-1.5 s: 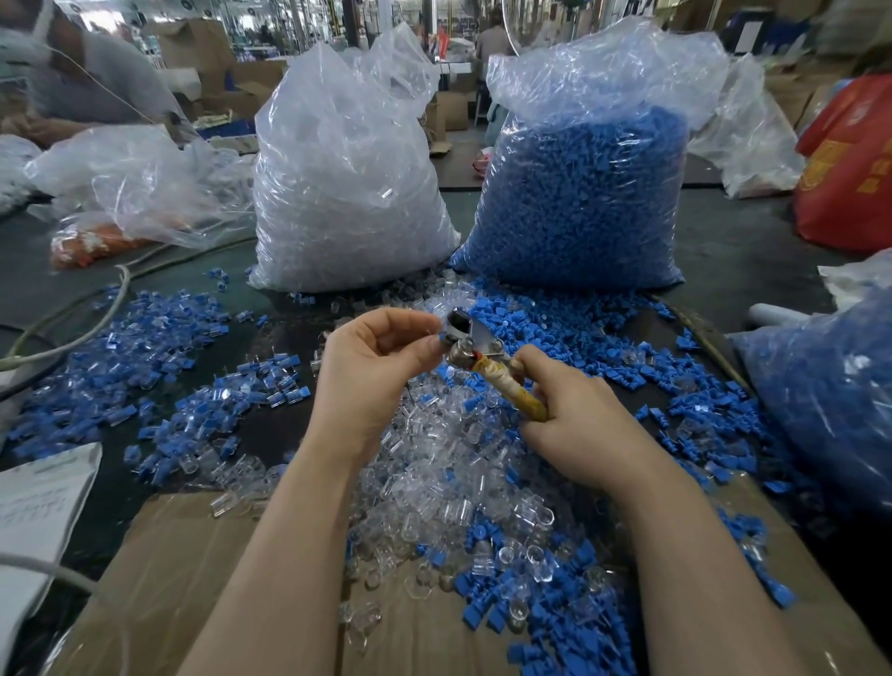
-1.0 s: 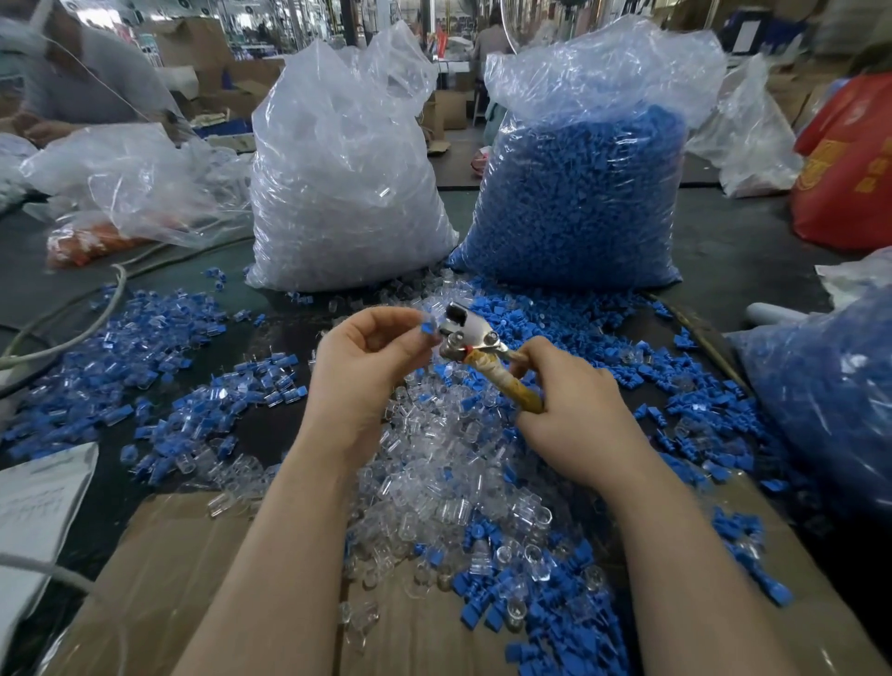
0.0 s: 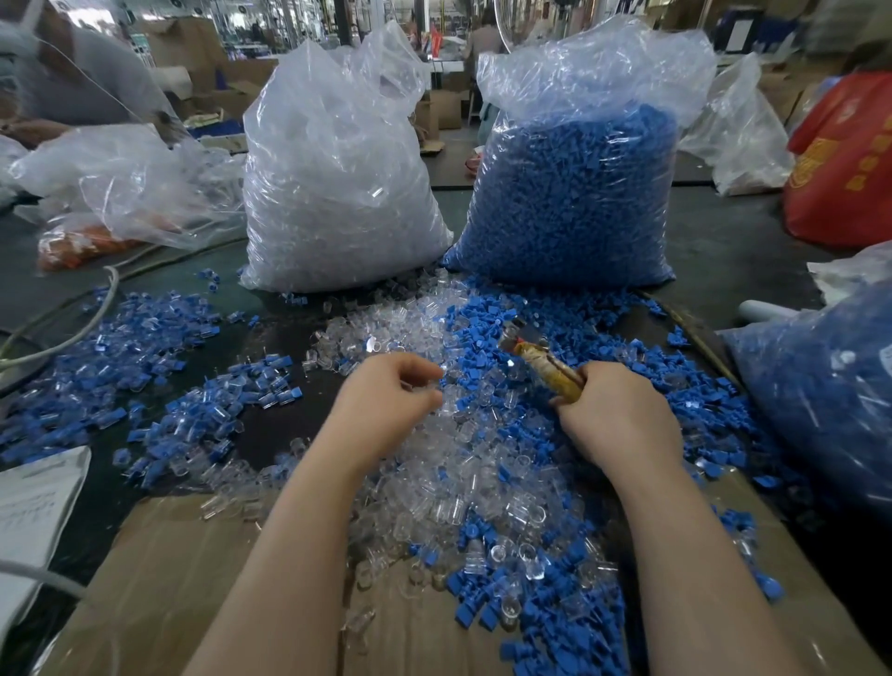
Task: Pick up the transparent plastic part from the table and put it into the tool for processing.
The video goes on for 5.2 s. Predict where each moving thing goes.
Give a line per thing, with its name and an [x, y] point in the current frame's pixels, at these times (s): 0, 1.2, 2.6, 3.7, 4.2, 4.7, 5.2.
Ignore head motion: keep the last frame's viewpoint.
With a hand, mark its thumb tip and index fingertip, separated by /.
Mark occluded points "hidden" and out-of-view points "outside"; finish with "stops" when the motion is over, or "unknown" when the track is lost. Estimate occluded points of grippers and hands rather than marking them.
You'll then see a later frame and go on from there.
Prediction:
yellow-handled pliers: [538, 358] [542, 331] [506, 341] [525, 296] [512, 300] [505, 307] [516, 320]
transparent plastic part: hidden [453, 359] [434, 358] [477, 339] [479, 343] [477, 341] [452, 327]
small blue plastic part: hidden hidden hidden [494, 350] [488, 343] [488, 341] [459, 331]
left hand: [443, 389]/[447, 372] [458, 363]/[454, 363] [443, 367]/[432, 353] [482, 361]/[477, 342] [488, 356]/[484, 338] [483, 352]/[484, 332] [458, 338]/[439, 311]
right hand: [558, 398]/[575, 398] [544, 371]/[562, 371] [504, 380]/[526, 388] [498, 344]/[508, 356] [495, 346]/[506, 358] [492, 350]/[498, 356] [503, 375]/[508, 367]

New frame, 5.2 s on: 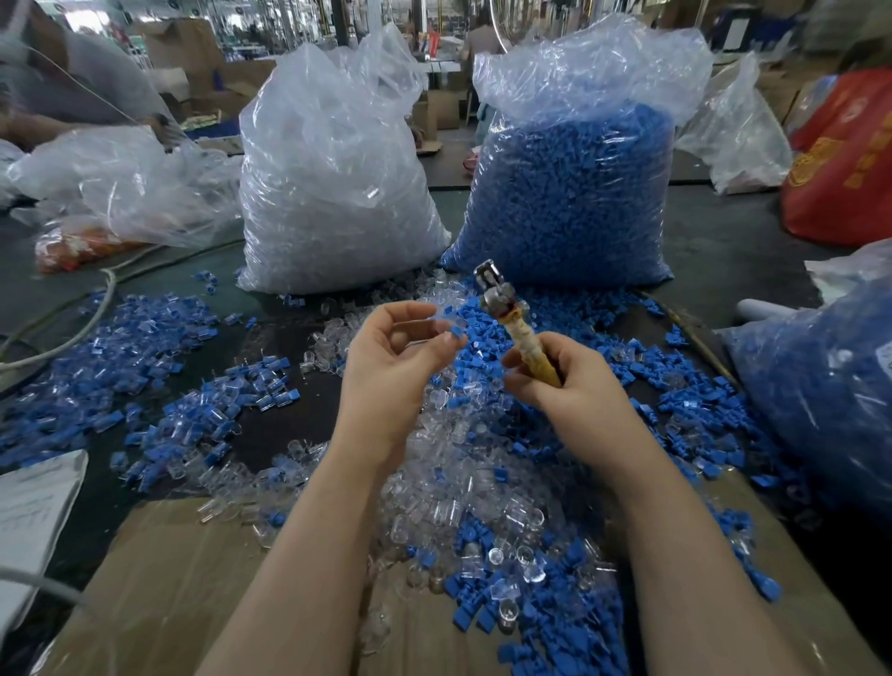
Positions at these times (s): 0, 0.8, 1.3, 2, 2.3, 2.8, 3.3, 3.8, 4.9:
yellow-handled pliers: [513, 321] [489, 360] [489, 362] [543, 344] [526, 357] [496, 395] [490, 391] [515, 329] [526, 306]
transparent plastic part: hidden hidden hidden hidden hidden [414, 367] [441, 392] [445, 343] [478, 352]
right hand: [500, 375]/[505, 367] [503, 414]/[508, 391] [521, 416]/[509, 388] [562, 376]/[563, 370] [531, 386]/[552, 396] [514, 429]/[538, 425] [514, 418]/[533, 413] [514, 372]/[519, 367] [492, 348]/[499, 349]

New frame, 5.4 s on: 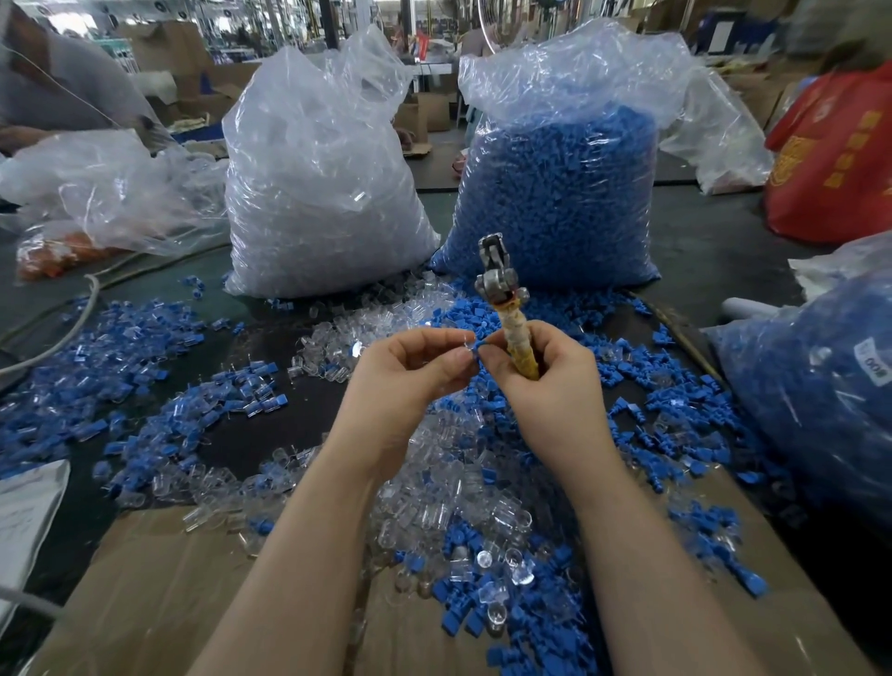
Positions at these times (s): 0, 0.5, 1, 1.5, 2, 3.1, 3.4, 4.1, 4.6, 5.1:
yellow-handled pliers: [507, 305] [500, 310] [490, 319] [507, 311] [490, 350] [481, 363] [486, 355] [513, 356] [489, 384] [481, 390]
transparent plastic part: [467, 344] [464, 342] [461, 342] [454, 335] [432, 321] [435, 330] [379, 320] hidden hidden hidden
small blue plastic part: [477, 346] [475, 342] [469, 344] [460, 339] [436, 325] [441, 334] [384, 323] hidden hidden hidden
left hand: [470, 359]/[472, 340] [470, 359]/[469, 331] [463, 357]/[468, 333] [455, 347]/[454, 322] [432, 333]/[419, 303] [441, 337]/[426, 310] [381, 338]/[386, 316] [198, 385]/[231, 361] [384, 392]/[390, 380] [410, 404]/[415, 399]
right hand: [478, 349]/[487, 357] [479, 349]/[480, 353] [472, 357]/[475, 359] [484, 354]/[482, 354] [484, 402]/[492, 388] [505, 413]/[491, 383] [501, 403]/[503, 388] [517, 382]/[528, 389] [490, 410]/[523, 410] [516, 417]/[524, 413]

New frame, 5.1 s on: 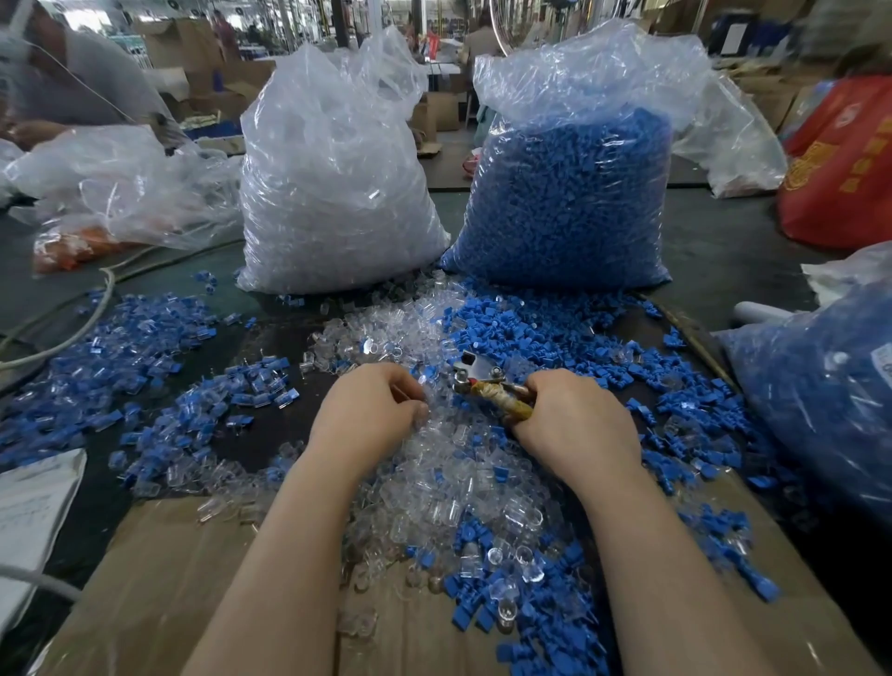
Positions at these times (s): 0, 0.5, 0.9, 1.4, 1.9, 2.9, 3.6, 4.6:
yellow-handled pliers: [492, 389] [493, 391] [492, 394] [505, 365] [542, 304] [512, 319] [510, 319] [497, 364]
transparent plastic part: hidden hidden hidden [447, 361] [468, 353] [470, 345] [475, 343] [449, 336]
small blue plastic part: hidden hidden hidden hidden [492, 346] [481, 347] [484, 346] [455, 339]
left hand: [422, 401]/[427, 396] [424, 400]/[432, 403] [435, 398]/[434, 402] [451, 376]/[440, 357] [469, 363]/[480, 349] [471, 365]/[477, 342] [481, 359]/[483, 332] [449, 348]/[442, 309]
right hand: [527, 417]/[535, 412] [522, 414]/[533, 408] [529, 416]/[537, 412] [523, 389]/[539, 389] [498, 342]/[501, 351] [485, 350]/[493, 357] [488, 351]/[499, 366] [493, 402]/[503, 391]

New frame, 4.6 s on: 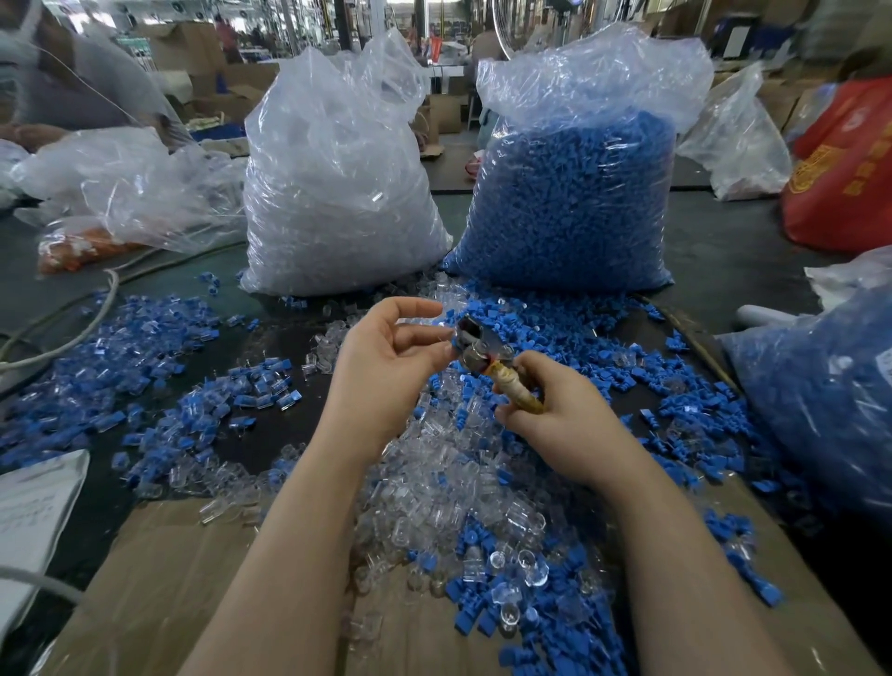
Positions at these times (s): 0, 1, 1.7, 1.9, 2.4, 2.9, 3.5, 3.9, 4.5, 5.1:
yellow-handled pliers: [499, 367] [506, 361] [528, 365] [514, 376] [510, 389] [511, 367] [533, 320] [510, 335] [539, 310] [531, 314]
transparent plastic part: [452, 339] [353, 317] hidden hidden hidden hidden hidden hidden hidden hidden
small blue plastic part: [457, 342] [359, 318] hidden hidden hidden hidden hidden hidden hidden hidden
transparent plastic part: hidden hidden hidden hidden hidden [423, 353] [468, 351] [475, 365] [478, 351] [474, 343]
small blue plastic part: hidden hidden hidden hidden hidden hidden hidden [491, 368] [488, 351] [481, 347]
left hand: [452, 350]/[444, 312] [358, 330]/[364, 317] [203, 378]/[231, 358] [303, 328]/[310, 332] [381, 405]/[378, 392] [431, 366]/[418, 349] [467, 365]/[479, 343] [468, 368]/[483, 358] [481, 359]/[484, 339] [480, 355]/[477, 333]
right hand: [495, 404]/[505, 394] [516, 392]/[524, 378] [528, 386]/[547, 400] [530, 404]/[540, 406] [527, 414]/[542, 412] [518, 390]/[536, 389] [500, 358]/[496, 348] [486, 374]/[506, 360] [497, 347]/[517, 340] [496, 346]/[509, 351]

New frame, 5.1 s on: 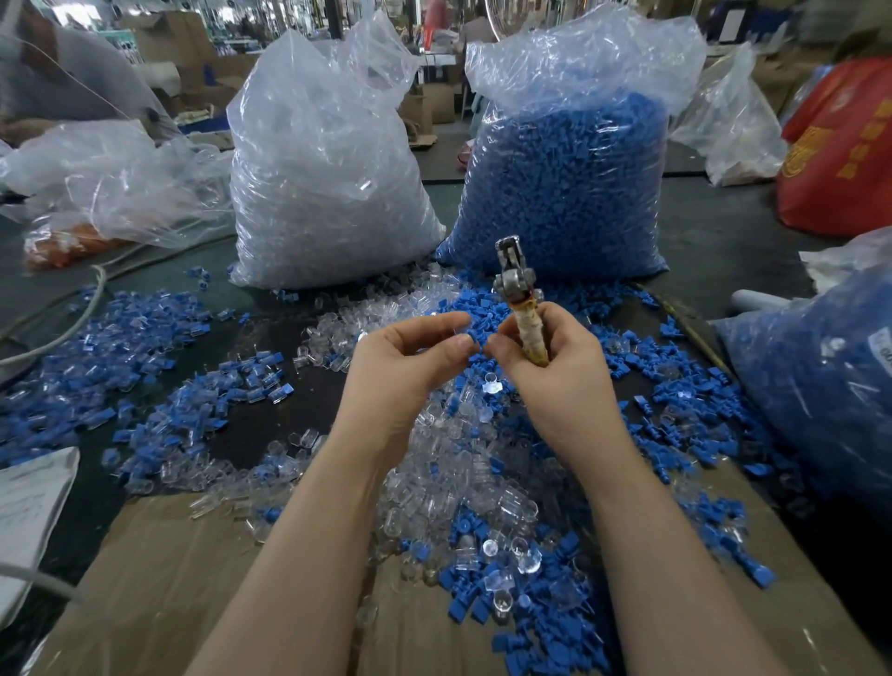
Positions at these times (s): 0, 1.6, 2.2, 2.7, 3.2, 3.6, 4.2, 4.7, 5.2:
yellow-handled pliers: [523, 301] [490, 352] [517, 345] [509, 370] [496, 391] [494, 387] [538, 353] [501, 384] [512, 372]
transparent plastic part: [466, 332] [447, 323] hidden hidden hidden hidden hidden hidden hidden
small blue plastic part: [472, 336] [451, 328] hidden hidden hidden hidden hidden hidden hidden
left hand: [471, 344]/[468, 321] [457, 331]/[445, 301] unknown
right hand: [487, 335]/[501, 339] [503, 390]/[495, 379] [521, 359]/[521, 351] [507, 394]/[524, 402] [510, 412]/[526, 414] [514, 404]/[526, 407] [545, 377]/[559, 385] [525, 409]/[531, 408] [528, 395]/[541, 391]

